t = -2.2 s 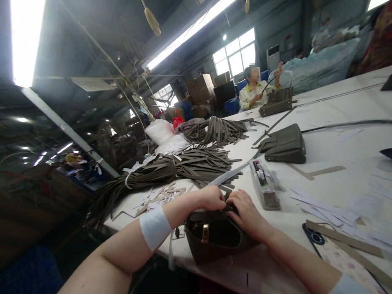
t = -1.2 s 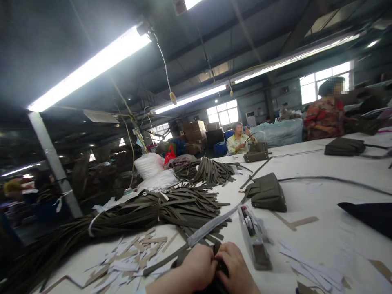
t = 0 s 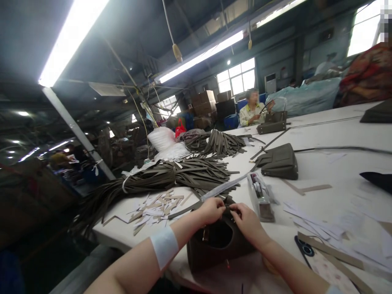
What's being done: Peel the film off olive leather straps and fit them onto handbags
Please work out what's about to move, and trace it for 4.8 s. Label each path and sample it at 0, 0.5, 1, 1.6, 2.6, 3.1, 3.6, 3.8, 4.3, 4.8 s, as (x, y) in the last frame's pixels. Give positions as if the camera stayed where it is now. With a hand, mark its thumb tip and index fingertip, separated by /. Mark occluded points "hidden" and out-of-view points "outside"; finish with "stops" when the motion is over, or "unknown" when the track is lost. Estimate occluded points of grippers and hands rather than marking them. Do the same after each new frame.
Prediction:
olive leather handbag: (219, 243) (223, 227) (230, 237) (226, 246) hidden hidden (242, 232) (225, 242) (224, 236) (228, 241)
olive leather strap with clear film: hidden hidden (185, 222) (188, 224) hidden hidden (237, 213) (186, 222) (181, 222) (185, 222)
right hand: (234, 212)/(230, 210) (232, 213)/(228, 212) (236, 219)/(232, 217) (241, 217)/(239, 218) unknown

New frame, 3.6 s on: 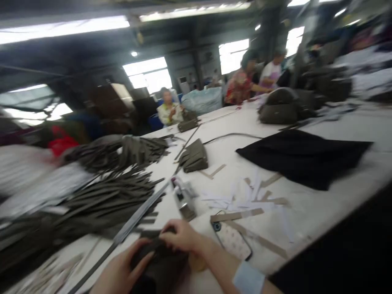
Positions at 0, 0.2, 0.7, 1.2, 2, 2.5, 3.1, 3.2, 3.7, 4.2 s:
olive leather handbag: (158, 265) outside (134, 293) outside outside stops
olive leather strap with clear film: (150, 245) outside outside outside outside outside outside outside outside outside
left hand: (150, 254)/(154, 247) (150, 256)/(151, 247) (149, 259)/(152, 249) (154, 255)/(154, 247) (148, 264)/(149, 242) (148, 268)/(151, 249) (148, 265)/(151, 250) stops
right hand: (160, 241)/(162, 237) (160, 235)/(165, 235) (164, 231)/(171, 231) (180, 215)/(185, 214) (157, 255)/(159, 255) (155, 256)/(161, 257) stops

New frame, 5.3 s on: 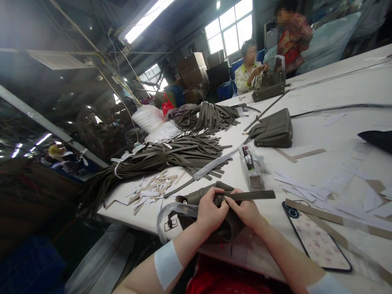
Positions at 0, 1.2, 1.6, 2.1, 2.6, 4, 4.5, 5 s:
olive leather handbag: (216, 220) (215, 219) (216, 218) (201, 213) (189, 212) (184, 216) (165, 232) (156, 230)
olive leather strap with clear film: (171, 207) (172, 206) (174, 207) (178, 204) (177, 207) (175, 209) (163, 212) (180, 207)
left hand: (223, 201)/(223, 193) (223, 200)/(223, 192) (222, 199)/(224, 192) (221, 194)/(223, 189) (221, 195)/(222, 190) (217, 197)/(220, 193) (194, 201)/(190, 186) (170, 230)/(171, 217)
right hand: (227, 197)/(231, 201) (226, 196)/(230, 201) (229, 196)/(231, 199) (297, 231)/(307, 220) (293, 220)/(307, 212) (286, 207)/(294, 201) (252, 212)/(261, 199) (195, 215)/(190, 197)

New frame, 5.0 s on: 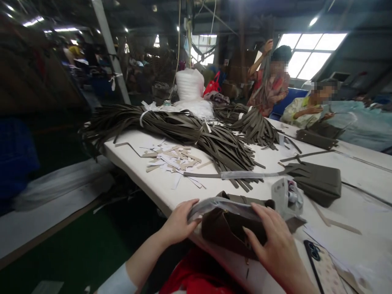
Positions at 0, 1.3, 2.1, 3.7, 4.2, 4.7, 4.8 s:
olive leather handbag: (236, 230) (252, 230) (252, 230) (245, 232) (250, 234) (243, 242) (246, 243)
olive leather strap with clear film: (224, 204) (315, 200) (367, 248) (327, 219) (315, 221) (323, 209) (331, 219)
left hand: (198, 218)/(200, 204) (222, 213)/(217, 213) (219, 239)/(210, 240) (233, 225)/(256, 205) (251, 213)/(252, 199) (225, 195)/(224, 205) (220, 197)/(218, 201)
right hand: (251, 227)/(253, 207) (343, 236)/(379, 206) (278, 261)/(282, 266) (295, 224)/(289, 229) (318, 218)/(305, 219) (241, 201)/(238, 201) (239, 200)/(235, 198)

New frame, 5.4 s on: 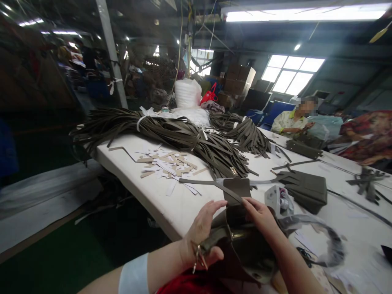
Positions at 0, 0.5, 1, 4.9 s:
olive leather handbag: (245, 249) (242, 239) (243, 243) (255, 211)
olive leather strap with clear film: (318, 225) (305, 216) (319, 226) (244, 170)
left hand: (224, 252)/(220, 204) (241, 191)/(238, 189) (219, 177)/(236, 181) (240, 187)/(235, 180)
right hand: (243, 201)/(238, 201) (271, 210)/(260, 205) (266, 211)/(256, 215) unknown

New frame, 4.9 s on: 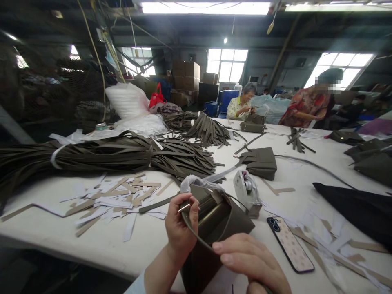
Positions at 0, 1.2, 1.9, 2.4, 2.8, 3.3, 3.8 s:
olive leather handbag: (211, 233) (224, 255) (216, 269) (209, 269) (207, 255) (204, 265) (200, 265)
olive leather strap with clear film: (196, 181) (212, 193) (209, 206) (209, 195) (204, 192) (193, 196) (203, 203)
left hand: (195, 205)/(189, 198) (178, 191)/(182, 194) (193, 205)/(199, 197) (185, 201)/(192, 193) (188, 192)/(193, 191) (188, 202)/(201, 191) (195, 209)/(198, 187)

